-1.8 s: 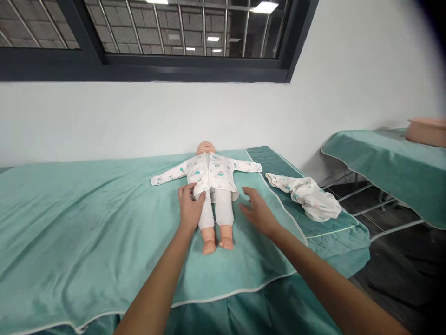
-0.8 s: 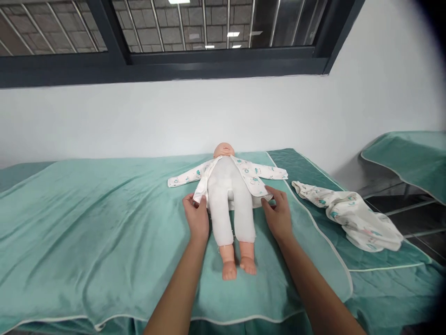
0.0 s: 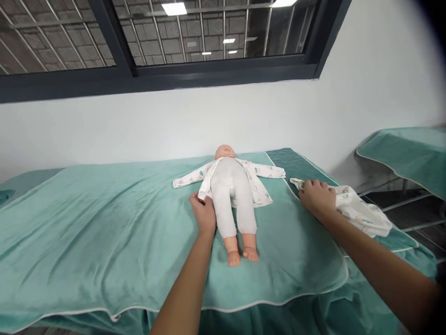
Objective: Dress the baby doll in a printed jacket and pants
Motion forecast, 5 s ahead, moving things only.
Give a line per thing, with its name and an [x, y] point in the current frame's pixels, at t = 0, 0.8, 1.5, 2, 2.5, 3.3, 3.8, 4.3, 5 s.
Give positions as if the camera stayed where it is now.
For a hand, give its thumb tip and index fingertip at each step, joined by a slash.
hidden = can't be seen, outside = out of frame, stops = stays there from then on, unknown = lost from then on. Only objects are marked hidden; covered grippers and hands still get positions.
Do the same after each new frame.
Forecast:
white printed baby pants: [351, 208] hidden hidden hidden hidden outside [278, 329] [274, 309] [249, 280]
left hand: [206, 197]/[199, 193] [271, 257]/[267, 212] [247, 330]/[237, 297] unknown
right hand: [302, 189]/[302, 185] [263, 219]/[265, 205] unknown

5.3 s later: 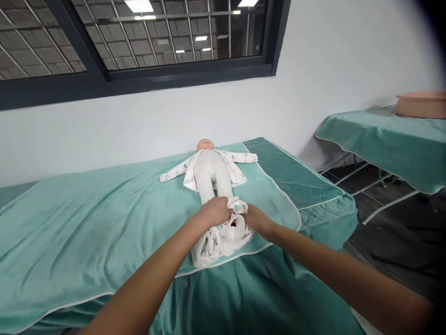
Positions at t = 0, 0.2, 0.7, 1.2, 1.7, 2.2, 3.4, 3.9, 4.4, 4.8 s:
white printed baby pants: [222, 233] [222, 233] [221, 209] [218, 200] [209, 206] [209, 206] [214, 205] [210, 203] [218, 200] [217, 202]
left hand: [233, 211]/[230, 210] [236, 210]/[234, 211] [227, 196]/[229, 184] [221, 176]/[219, 176] [207, 182]/[209, 185] [204, 177]/[204, 181] [207, 180]/[208, 180] [205, 187]/[203, 183] [216, 191]/[216, 191] [215, 195]/[217, 194]
right hand: [233, 216]/[228, 208] [234, 211]/[228, 203] [239, 187]/[234, 182] [236, 180]/[235, 176] [207, 186]/[215, 186] [206, 187]/[210, 187] [208, 188]/[209, 185] [207, 192]/[208, 189] [214, 186]/[217, 186] [212, 192]/[215, 191]

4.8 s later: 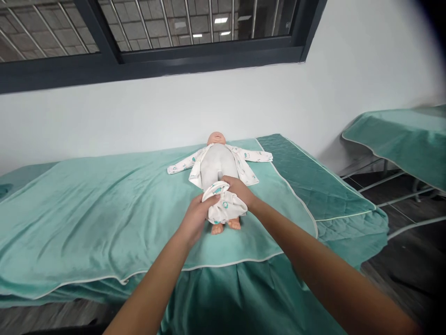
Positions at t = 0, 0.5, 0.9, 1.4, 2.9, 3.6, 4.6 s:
white printed baby pants: [224, 204] [224, 225] [219, 227] [218, 212] [222, 202] [229, 203] [223, 196]
left hand: [222, 197]/[224, 195] [219, 224]/[219, 217] [211, 228]/[212, 229] [211, 212]/[207, 209] [197, 196]/[199, 191] [208, 202]/[207, 203] [199, 179]/[201, 176]
right hand: [219, 192]/[223, 191] [220, 204]/[217, 201] [219, 209]/[217, 201] [220, 195]/[220, 197] [228, 181]/[231, 182] [230, 168]/[233, 169] [231, 165]/[234, 167]

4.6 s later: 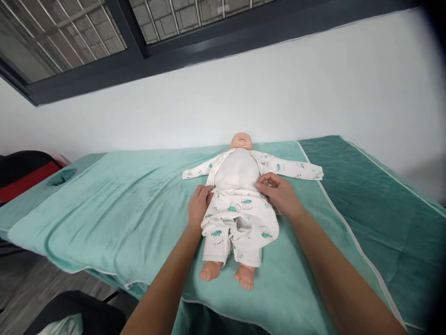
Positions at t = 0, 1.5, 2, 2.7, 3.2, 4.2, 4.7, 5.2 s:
white printed baby jacket: [263, 167] [271, 176] [271, 173] [267, 171] [263, 169] [259, 163] stops
left hand: [213, 193]/[216, 188] [190, 183]/[191, 183] [208, 178]/[208, 168] [206, 162]/[209, 159] [215, 165]/[218, 163] [226, 173]/[225, 179] [225, 173]/[223, 179] [225, 179]/[222, 184]
right hand: [255, 184]/[259, 185] [301, 171]/[302, 171] [280, 175]/[272, 172] [269, 183]/[269, 186] [265, 154]/[265, 148] [232, 189]/[244, 192] [238, 184]/[237, 183] [256, 187]/[265, 193]

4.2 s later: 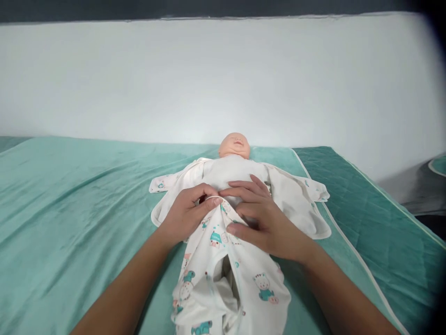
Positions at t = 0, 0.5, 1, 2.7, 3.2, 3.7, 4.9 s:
white printed baby pants: [228, 266] [227, 270] [230, 274] [240, 255] [240, 256] [238, 257] [236, 261]
left hand: [219, 198]/[216, 204] [218, 199]/[214, 205] [219, 209]/[212, 215] [205, 212]/[198, 204] [205, 212]/[198, 204] [205, 212]/[200, 204] [208, 209]/[201, 204]
right hand: [230, 227]/[248, 232] [240, 221]/[239, 219] [275, 235]/[283, 240] unknown

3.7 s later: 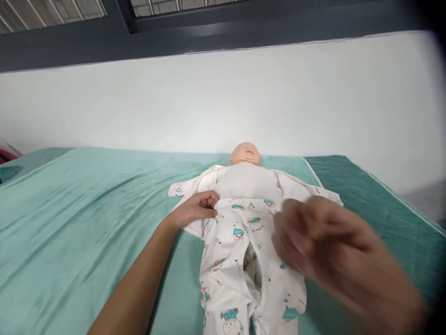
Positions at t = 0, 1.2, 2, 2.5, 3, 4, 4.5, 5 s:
left hand: [219, 215]/[214, 208] [222, 212]/[215, 207] [221, 211]/[215, 207] [219, 203]/[212, 199] [219, 206]/[215, 206] [217, 191]/[209, 192] [222, 208]/[220, 202] [226, 206]/[228, 200]

